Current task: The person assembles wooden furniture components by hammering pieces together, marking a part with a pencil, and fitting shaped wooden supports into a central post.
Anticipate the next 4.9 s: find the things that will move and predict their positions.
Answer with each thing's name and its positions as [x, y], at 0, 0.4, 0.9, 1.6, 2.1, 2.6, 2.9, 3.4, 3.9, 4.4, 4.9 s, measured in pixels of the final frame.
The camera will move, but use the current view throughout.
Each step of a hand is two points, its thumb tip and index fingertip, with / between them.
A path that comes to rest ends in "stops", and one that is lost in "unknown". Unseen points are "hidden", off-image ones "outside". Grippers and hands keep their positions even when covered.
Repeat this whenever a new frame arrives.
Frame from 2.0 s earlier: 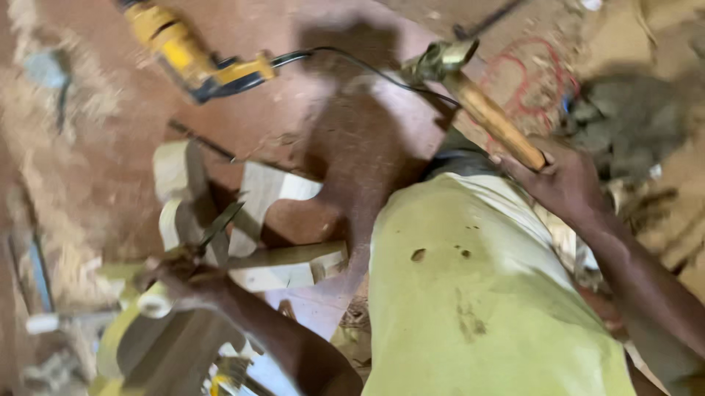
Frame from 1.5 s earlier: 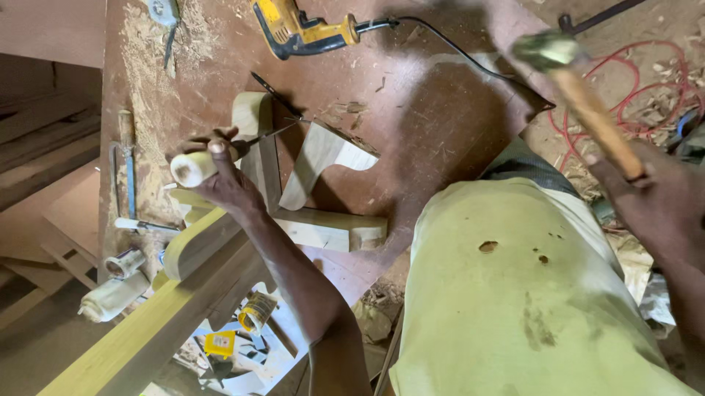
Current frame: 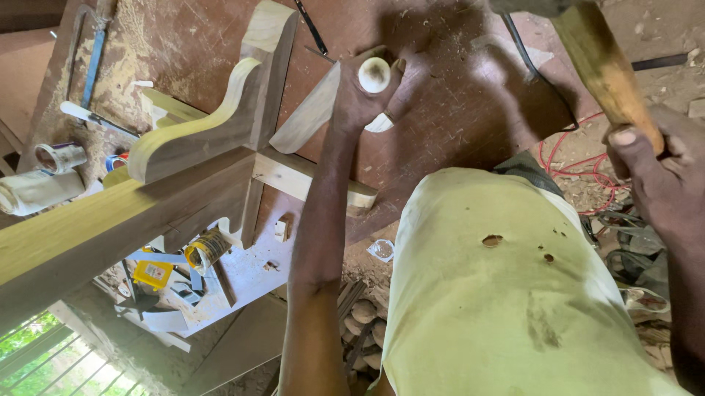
wooden-handled hammer: [600, 66] [506, 78] [453, 116] [448, 125] [519, 49] [484, 68] [449, 137] [484, 68] [515, 44] [535, 40] [457, 139]
white-handled chisel: [374, 76] [374, 85] [378, 101] [322, 97] [330, 74] [340, 92] [352, 129] [363, 82] [369, 93] [375, 95] [374, 114]
left hand: [406, 65]/[397, 70] [402, 72]/[395, 77] [407, 85]/[399, 79] [350, 92]/[342, 93] [364, 57]/[353, 74] [370, 79]/[361, 86] [373, 112]/[367, 103] [394, 71]/[385, 86] [399, 77]/[388, 89] [401, 83]/[394, 90] [397, 117]/[390, 101]
right hand: [618, 131]/[612, 146] [555, 139]/[567, 140] [490, 144]/[514, 139] [485, 160]/[509, 145] [551, 113]/[560, 122] [526, 135]/[540, 142] [466, 165]/[491, 152] [521, 126]/[534, 129] [546, 112]/[563, 119] [550, 124]/[556, 133] [485, 164]/[507, 156]

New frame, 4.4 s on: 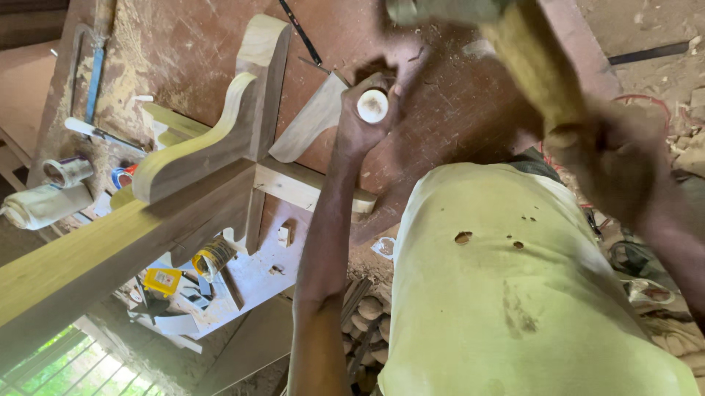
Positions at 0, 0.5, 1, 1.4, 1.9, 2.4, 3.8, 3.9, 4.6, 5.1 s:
wooden-handled hammer: [531, 57] [454, 150] [454, 160] [439, 178] [458, 121] [471, 123] [459, 178] [461, 164] [456, 156] [468, 178]
white-handled chisel: [372, 105] [372, 121] [362, 136] [357, 132] [325, 111] [363, 135] [365, 155] [368, 154] [370, 157] [371, 160]
left hand: [399, 93]/[391, 100] [393, 125]/[387, 109] [387, 123]/[372, 111] [377, 123]/[368, 109] [354, 106]/[342, 100] [390, 120]/[382, 118] [389, 142]/[386, 139] [390, 146]/[384, 142] [378, 151]/[364, 138] [394, 147]/[383, 163]
right hand: [545, 139]/[550, 146] [482, 176]/[503, 168] [478, 185]/[504, 170] [479, 195]/[499, 178] [493, 163]/[514, 156] [513, 169]/[538, 161] [478, 196]/[499, 175] [476, 188]/[495, 168] [501, 191]/[524, 174] [490, 200]/[516, 181]

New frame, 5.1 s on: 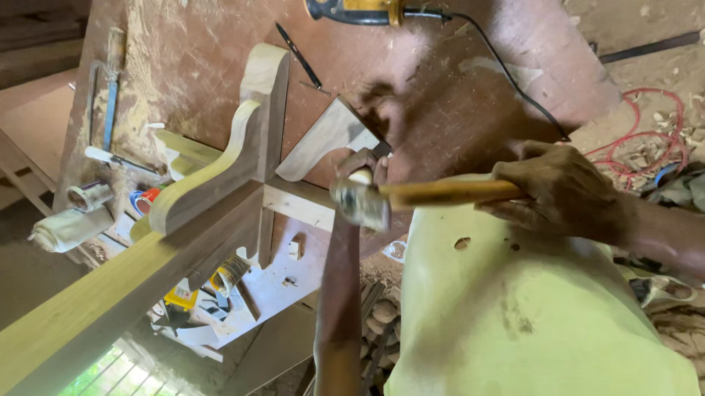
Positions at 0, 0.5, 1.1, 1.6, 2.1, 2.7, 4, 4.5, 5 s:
wooden-handled hammer: [454, 192] [428, 130] [418, 74] [439, 95] [470, 87] stops
white-handled chisel: [362, 174] [347, 160] [481, 91] stops
curved wooden support bracket: [329, 131] [329, 131] [336, 142] [343, 149] [340, 199] [400, 185] [391, 211] [377, 209] [368, 185]
left hand: [384, 161]/[375, 176] [344, 151]/[335, 153] [390, 145]/[352, 145] [399, 164]/[356, 168] [392, 218]/[381, 200] [448, 264]/[431, 181] [341, 218]/[346, 206] [385, 244]/[345, 209] [338, 205]/[323, 185]
right hand: [476, 212]/[500, 193] [464, 166]/[480, 146] [450, 128]/[458, 100] [465, 118]/[459, 91] [421, 158]/[426, 149] [426, 119]/[400, 125] [411, 226]/[388, 185] [386, 215]/[381, 177] [367, 195]/[368, 166]

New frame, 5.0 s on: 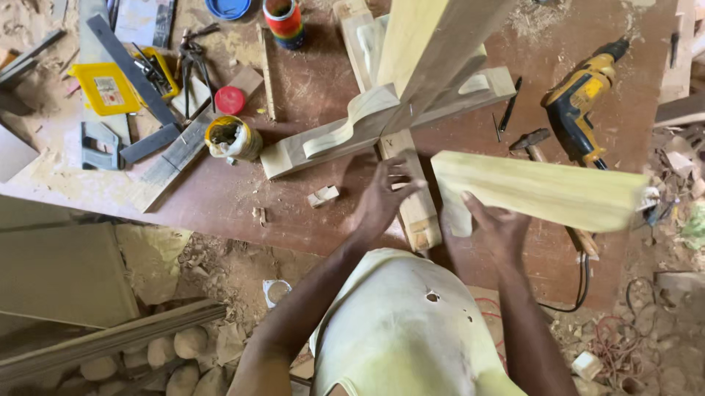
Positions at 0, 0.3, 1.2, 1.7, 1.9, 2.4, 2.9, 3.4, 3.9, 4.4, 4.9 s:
curved wooden support bracket: [518, 187] [440, 136] [427, 143] [425, 135] [420, 137] [413, 140] [400, 147] [370, 159] [345, 173] [339, 181] [331, 195]
left hand: [418, 191]/[401, 168] [421, 205]/[388, 169] [432, 210]/[401, 164] [428, 207]/[389, 181] [425, 207]/[388, 188] [420, 215]/[383, 198] [411, 179]/[382, 163] [389, 183]/[373, 188] [372, 190]/[354, 196] [366, 194]/[357, 199] [373, 193]/[341, 197]
right hand: [467, 200]/[490, 179] [421, 160]/[434, 156] [413, 167]/[417, 148] [409, 167]/[419, 141] [409, 162]/[422, 145] [405, 172]/[415, 162] [395, 178]/[403, 167] [388, 178]/[397, 149] [381, 186]/[387, 152] [375, 190]/[385, 156] [412, 179]/[405, 163]

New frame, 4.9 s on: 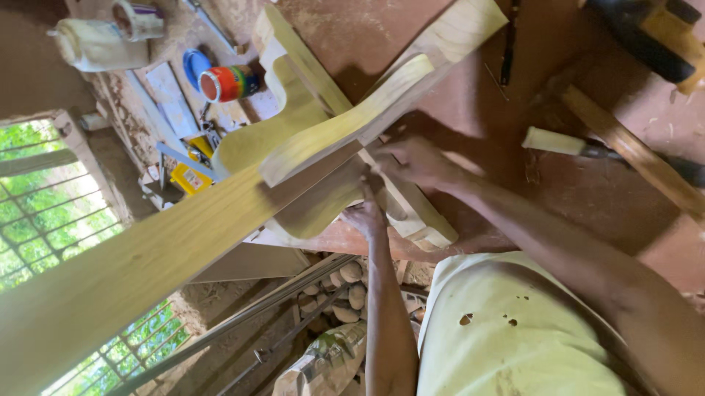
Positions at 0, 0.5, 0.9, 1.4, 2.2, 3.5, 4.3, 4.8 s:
curved wooden support bracket: [328, 199] [324, 212] [324, 215] [321, 218] [315, 227] [328, 226] stops
left hand: [366, 183]/[343, 193] [363, 186]/[343, 196] [363, 190]/[343, 202] [362, 198]/[342, 202] [385, 209]/[355, 205] [379, 209]/[358, 205] [367, 211]/[357, 190] [363, 196]/[349, 203]
right hand: [378, 184]/[374, 159] [440, 223]/[439, 213] [410, 233]/[419, 221] [404, 234]/[411, 218] [335, 239]/[319, 211] [377, 232]/[370, 203] [398, 235]/[391, 215] [396, 241]/[384, 217]

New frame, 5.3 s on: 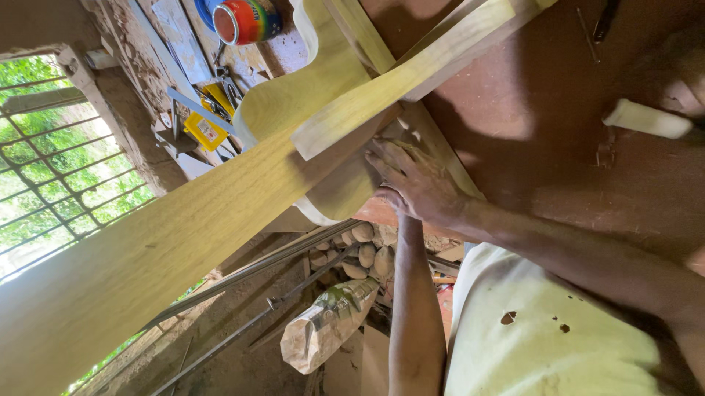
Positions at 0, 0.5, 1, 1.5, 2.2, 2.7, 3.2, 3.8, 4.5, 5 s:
curved wooden support bracket: [352, 185] [348, 189] [350, 189] [352, 180] [367, 187] [356, 184] [354, 186] [351, 188] [359, 186] [365, 187]
left hand: [377, 187]/[385, 158] [408, 172]/[393, 150] [417, 168]/[395, 154] [415, 167]/[396, 153] [418, 175]/[410, 151] [405, 170]/[404, 150] [400, 184]/[399, 157] [411, 170]/[383, 159] [409, 157]/[393, 158] [409, 156]/[395, 157]
right hand: [375, 196]/[368, 155] [371, 199]/[363, 157] [373, 198]/[366, 155] [380, 192]/[376, 148] [475, 160]/[462, 143] [520, 155]/[502, 124] [519, 154]/[501, 127] [515, 153]/[503, 127] [509, 148]/[493, 126] [509, 148]/[492, 121]

